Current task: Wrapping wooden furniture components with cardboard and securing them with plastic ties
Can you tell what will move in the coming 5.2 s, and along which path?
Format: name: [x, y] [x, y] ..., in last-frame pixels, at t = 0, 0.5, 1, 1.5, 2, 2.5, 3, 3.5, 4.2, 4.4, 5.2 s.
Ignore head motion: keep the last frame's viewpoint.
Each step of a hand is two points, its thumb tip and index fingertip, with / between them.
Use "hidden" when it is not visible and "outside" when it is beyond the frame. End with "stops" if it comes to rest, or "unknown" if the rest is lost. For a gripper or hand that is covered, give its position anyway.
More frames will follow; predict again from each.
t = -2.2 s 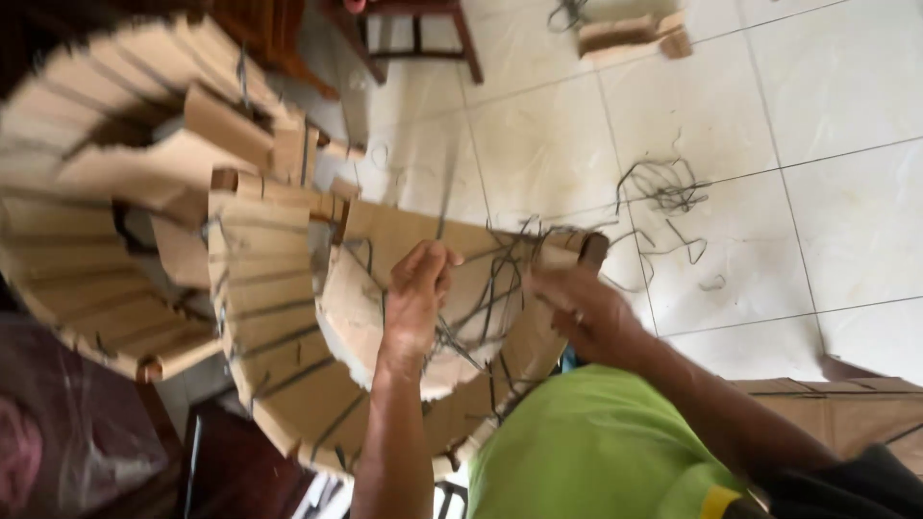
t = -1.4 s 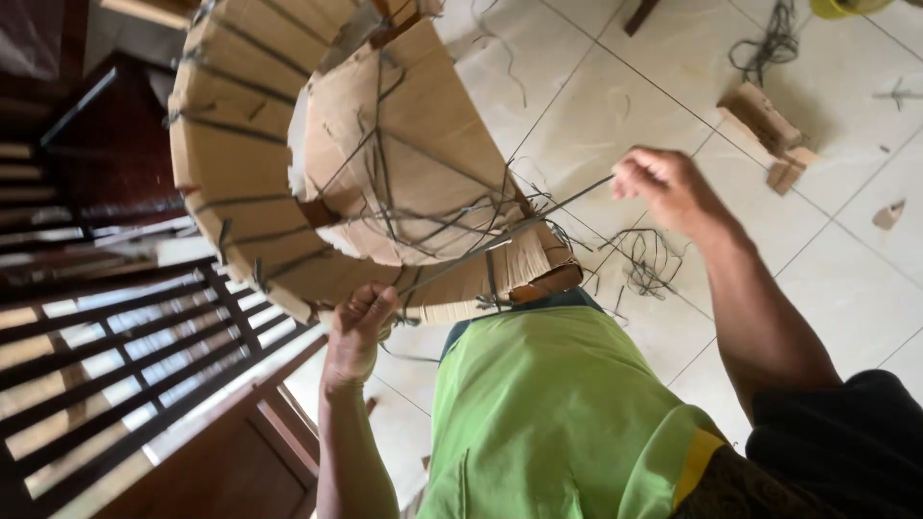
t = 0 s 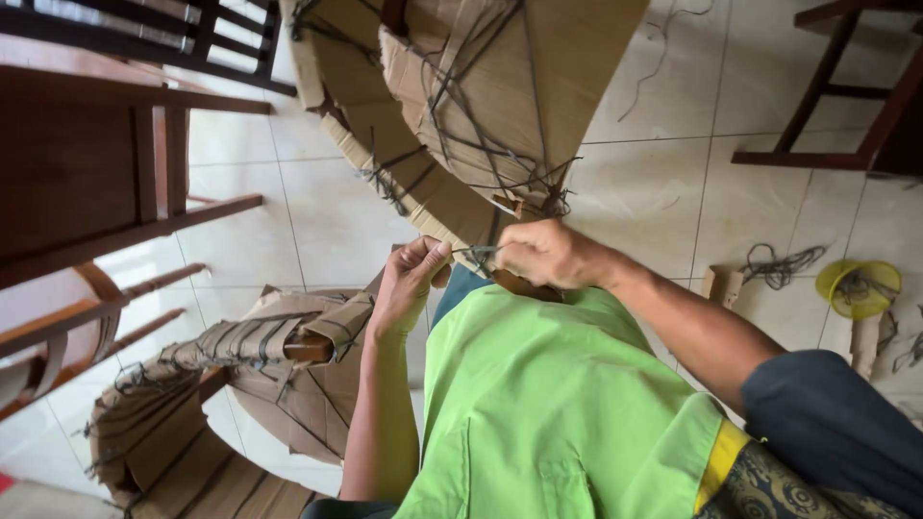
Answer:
dark grey plastic tie: [473, 252] [485, 175] [483, 179] [474, 192] [476, 213] [446, 221] [448, 213] [438, 223] [448, 232] [446, 234] [454, 231]
left hand: [450, 240]/[452, 261] [421, 215]/[427, 215] [429, 222]/[434, 225] [387, 261]/[399, 258] [440, 229]/[446, 240] [459, 229]/[460, 217] [446, 223]/[453, 237] [419, 218]/[443, 231] [453, 243]/[447, 247] [444, 249]/[445, 254] [461, 240]/[453, 233]
right hand: [503, 251]/[498, 265] [492, 170]/[492, 174] [481, 181]/[481, 192] [534, 184]/[539, 191] [497, 214]/[502, 214] [444, 244]/[457, 240] [447, 215]/[447, 215] [447, 232]/[433, 227] [444, 242]/[453, 243] [445, 233]/[459, 232] [453, 239]/[463, 241]

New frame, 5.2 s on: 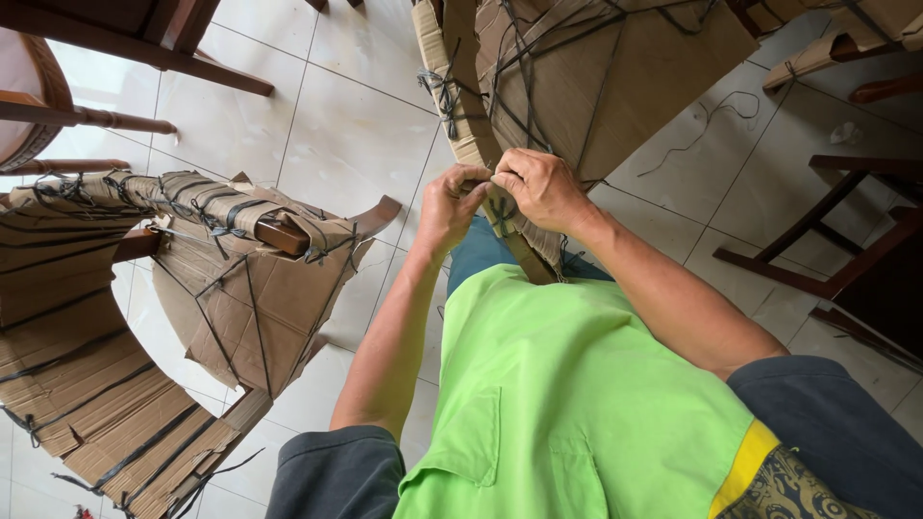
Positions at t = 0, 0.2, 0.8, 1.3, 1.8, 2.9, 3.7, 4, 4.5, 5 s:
dark grey plastic tie: hidden hidden hidden hidden hidden hidden hidden hidden [564, 265] [567, 308]
left hand: [494, 184]/[490, 175] [486, 179]/[486, 178] [479, 168]/[477, 171] [474, 183]/[453, 152] [470, 181]/[473, 179] [443, 230]/[433, 226] [446, 271]/[438, 270] [415, 333]/[412, 331] [376, 423]/[375, 422] [383, 394]/[383, 392]
right hand: [494, 174]/[502, 181] [496, 153]/[487, 158] [487, 170]/[486, 167] [483, 172]/[481, 175] [479, 169]/[481, 174] [616, 199]/[614, 194] [618, 363]/[615, 362] [588, 361]/[594, 359] [539, 278]/[553, 278] [569, 308]/[563, 300]

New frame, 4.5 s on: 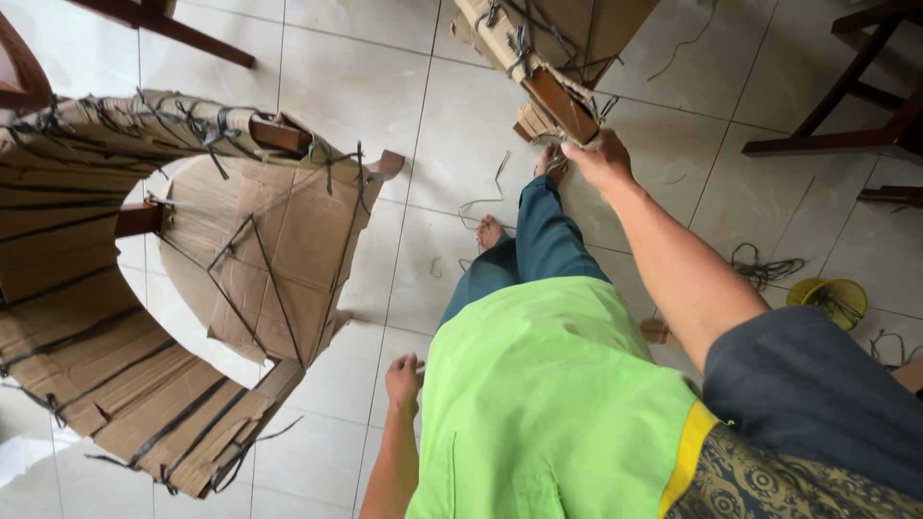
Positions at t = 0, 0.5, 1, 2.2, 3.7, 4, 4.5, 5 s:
dark grey plastic tie: [594, 127] [605, 169] [552, 169] [552, 169] [558, 181] [579, 231] [619, 311] [566, 241]
left hand: [413, 351]/[412, 355] [417, 318]/[416, 319] [431, 314]/[432, 315] [581, 405]/[581, 403] [583, 344]/[575, 346] [584, 337]/[581, 338] [552, 286]/[558, 280] [601, 356]/[595, 348]
right hand: [569, 148]/[583, 150] [608, 168]/[600, 162] [618, 191]/[624, 173] [669, 270]/[662, 257] [562, 211]/[563, 215] [568, 241]/[569, 244] [644, 323]/[640, 321] [579, 292]/[570, 303]

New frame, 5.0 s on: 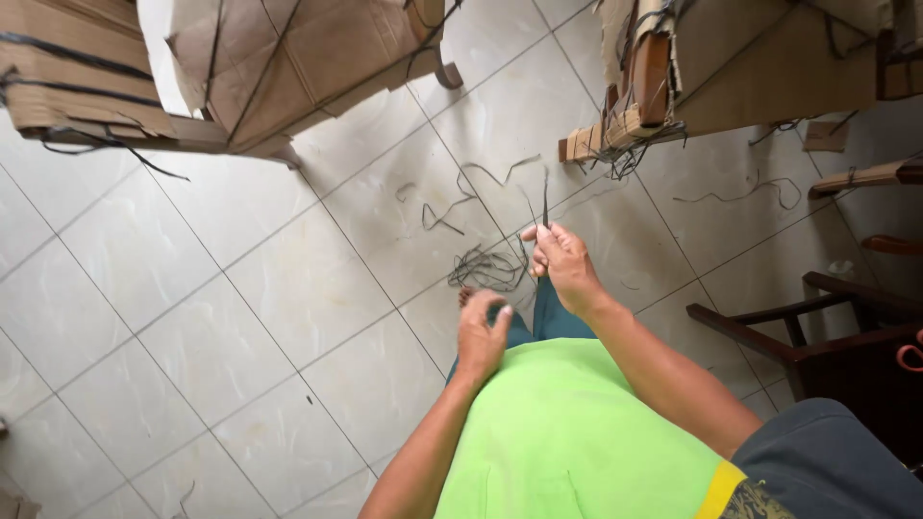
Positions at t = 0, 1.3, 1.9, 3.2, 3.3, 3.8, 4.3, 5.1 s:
dark grey plastic tie: [545, 213] [584, 241] [484, 167] [426, 135] [420, 139] [379, 128] [327, 88] [258, 64]
left hand: [507, 304]/[506, 296] [450, 182]/[466, 182] [460, 94]/[470, 97] [179, 208]/[190, 211] [133, 205]/[142, 206] outside outside [75, 9]/[92, 23]
right hand: [540, 228]/[523, 234] [731, 266]/[720, 274] [491, 137]/[501, 84] [385, 107]/[394, 112] [379, 120]/[387, 125] [269, 117]/[281, 122] [249, 58]/[263, 66] [185, 11]/[199, 20]

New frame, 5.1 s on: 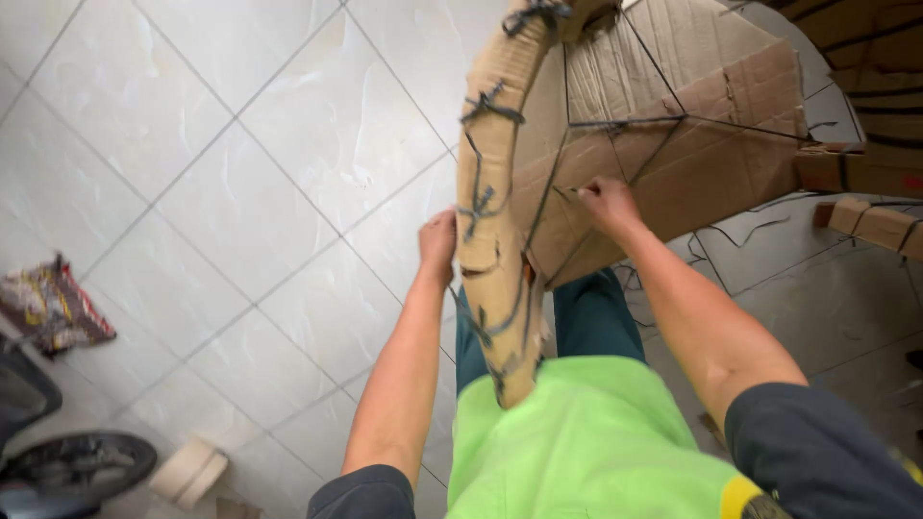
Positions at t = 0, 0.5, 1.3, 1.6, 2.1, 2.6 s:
dark grey plastic tie: [574, 192] [467, 138] [535, 191] [549, 204] [488, 167] [473, 171]
left hand: [456, 203]/[460, 207] [487, 152]/[490, 151] [431, 162]/[439, 163] [460, 164]/[461, 166] [478, 170]/[487, 164] [477, 169]/[477, 154]
right hand: [579, 193]/[580, 193] [509, 159]/[516, 170] [579, 219]/[574, 223] [570, 211]/[575, 210] [495, 181]/[497, 183] [474, 186]/[479, 190]

